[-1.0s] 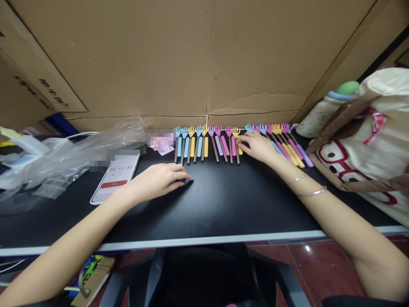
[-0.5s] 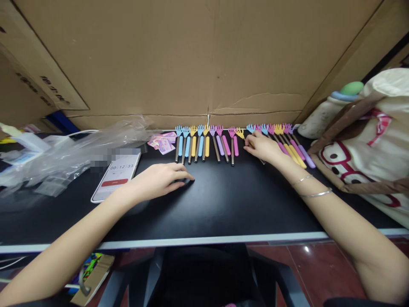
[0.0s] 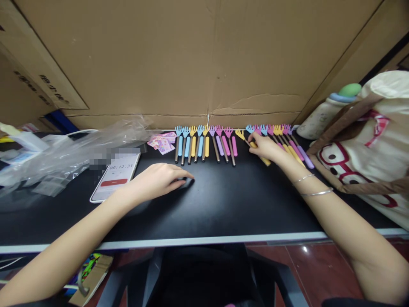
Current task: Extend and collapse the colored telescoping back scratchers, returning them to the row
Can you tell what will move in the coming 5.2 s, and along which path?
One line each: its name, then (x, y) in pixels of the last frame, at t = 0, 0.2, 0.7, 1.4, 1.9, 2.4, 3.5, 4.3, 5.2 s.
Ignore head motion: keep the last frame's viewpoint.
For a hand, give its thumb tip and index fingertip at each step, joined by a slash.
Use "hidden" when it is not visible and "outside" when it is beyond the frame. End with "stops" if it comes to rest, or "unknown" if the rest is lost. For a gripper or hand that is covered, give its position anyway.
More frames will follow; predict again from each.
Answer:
metal back scratcher shaft with yellow claw: (249, 144) (253, 144) (209, 153) (201, 183) (202, 185) (200, 184) (192, 166) stops
yellow back scratcher handle grip: (261, 156) (264, 157) (230, 158) (220, 172) (239, 160) (246, 157) (242, 165) stops
left hand: (184, 181)/(192, 179) (185, 181)/(191, 179) (185, 174)/(191, 171) (181, 186)/(191, 182) (184, 183)/(190, 178) (193, 184)/(195, 183) (186, 165)/(189, 164) stops
right hand: (251, 149)/(248, 142) (252, 145)/(248, 140) (226, 160)/(218, 159) (220, 174)/(208, 173) (234, 160)/(228, 157) (235, 158)/(233, 156) (236, 167)/(229, 168) (232, 170)/(230, 172) (230, 167)/(232, 166)

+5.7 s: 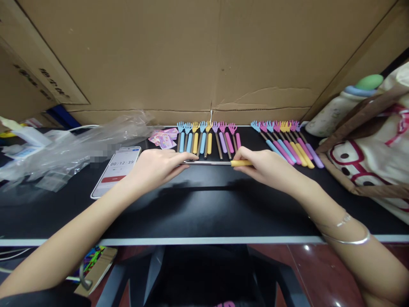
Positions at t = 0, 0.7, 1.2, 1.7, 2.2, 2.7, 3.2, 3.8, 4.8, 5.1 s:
metal back scratcher shaft with yellow claw: (193, 162) (195, 164) (193, 162) (192, 162) (191, 162) (191, 161) (192, 161) (193, 154) stops
yellow back scratcher handle grip: (248, 164) (245, 167) (244, 163) (243, 162) (241, 162) (246, 161) (252, 160) stops
left hand: (187, 164)/(191, 158) (188, 164)/(195, 160) (187, 163)/(192, 159) (186, 164)/(193, 160) (186, 164)/(193, 162) (187, 163)/(190, 159) (182, 162)/(180, 159) (179, 155)/(179, 153) (182, 153)/(181, 151) (181, 151)/(182, 147)
right hand: (235, 165)/(238, 165) (233, 166)/(237, 173) (232, 163)/(235, 169) (230, 163)/(232, 164) (226, 164)/(227, 161) (236, 166)/(235, 161) (243, 166)/(245, 165) (255, 158)/(252, 158) (255, 152)/(253, 156) (255, 154)/(252, 159)

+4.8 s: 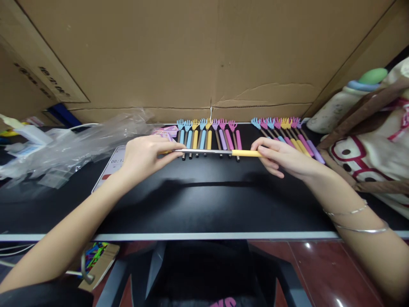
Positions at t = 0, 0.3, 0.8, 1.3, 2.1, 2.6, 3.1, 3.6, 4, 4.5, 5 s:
yellow back scratcher handle grip: (254, 153) (254, 154) (261, 147) (259, 147) (254, 150) (253, 155) (251, 155) (254, 152) (250, 158) (253, 154) (251, 158)
left hand: (182, 150)/(181, 148) (181, 148)/(181, 144) (178, 150)/(178, 147) (176, 149)/(174, 149) (173, 149)/(173, 148) (173, 150)/(168, 150) (173, 149)/(167, 150) (173, 153)/(168, 152) (175, 153)/(164, 155) (178, 157)/(171, 156) (174, 154)/(167, 155)
right hand: (255, 149)/(253, 153) (254, 150)/(252, 155) (262, 146)/(264, 148) (260, 139)/(271, 148) (253, 147)/(257, 150) (254, 155)/(255, 156) (252, 153)/(252, 155) (256, 142)/(258, 151) (247, 148)/(250, 158) (253, 145)/(256, 154) (246, 151)/(254, 160)

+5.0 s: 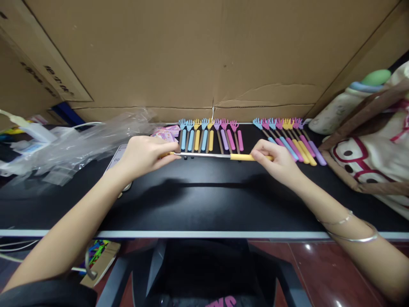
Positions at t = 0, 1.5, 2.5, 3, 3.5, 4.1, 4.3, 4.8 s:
yellow back scratcher handle grip: (252, 158) (251, 159) (250, 161) (248, 152) (246, 156) (245, 158) (245, 154) (243, 159)
left hand: (177, 153)/(169, 154) (179, 160)/(180, 158) (181, 156)/(183, 156) stops
right hand: (248, 151)/(256, 159) (249, 155)/(251, 159) (252, 155)/(248, 160) (254, 153)/(254, 154) (253, 153)/(250, 157) (251, 152)/(249, 148) (254, 153)/(250, 148) (253, 153)/(246, 159)

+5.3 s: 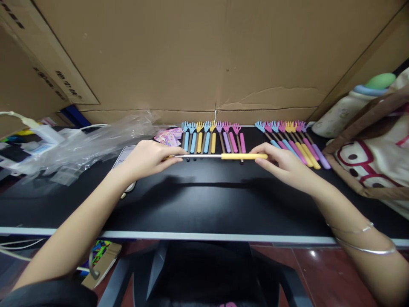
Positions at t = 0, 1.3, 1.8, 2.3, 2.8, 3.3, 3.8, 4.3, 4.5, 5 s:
right hand: (254, 160)/(251, 159) (255, 159)/(253, 160) (255, 157)/(248, 165) (257, 156)/(255, 155) (255, 156)/(259, 161) (254, 156)/(262, 170) (256, 153)/(262, 167) (253, 155)/(260, 168) (251, 155)/(259, 172) (258, 155)/(259, 162)

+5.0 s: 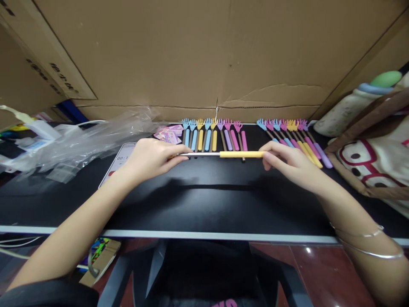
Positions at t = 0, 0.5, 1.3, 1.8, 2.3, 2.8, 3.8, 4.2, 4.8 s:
yellow back scratcher handle grip: (243, 154) (242, 162) (240, 159) (244, 154) (240, 159) (240, 161) (242, 158) (243, 155) (239, 165)
left hand: (186, 155)/(186, 152) (187, 158)/(191, 155) (185, 156)/(185, 155) (188, 155)/(189, 153) (187, 158)/(188, 155) (189, 159)/(192, 155) (190, 158)/(192, 156) (191, 159)/(192, 155) (193, 161)/(193, 158)
right hand: (261, 154)/(262, 161) (255, 158)/(260, 174) (258, 158)/(263, 171) (265, 150)/(266, 165) (255, 159)/(261, 169) (258, 154)/(267, 174) (266, 153)/(268, 174) (267, 154)/(260, 159) (252, 158)/(260, 177)

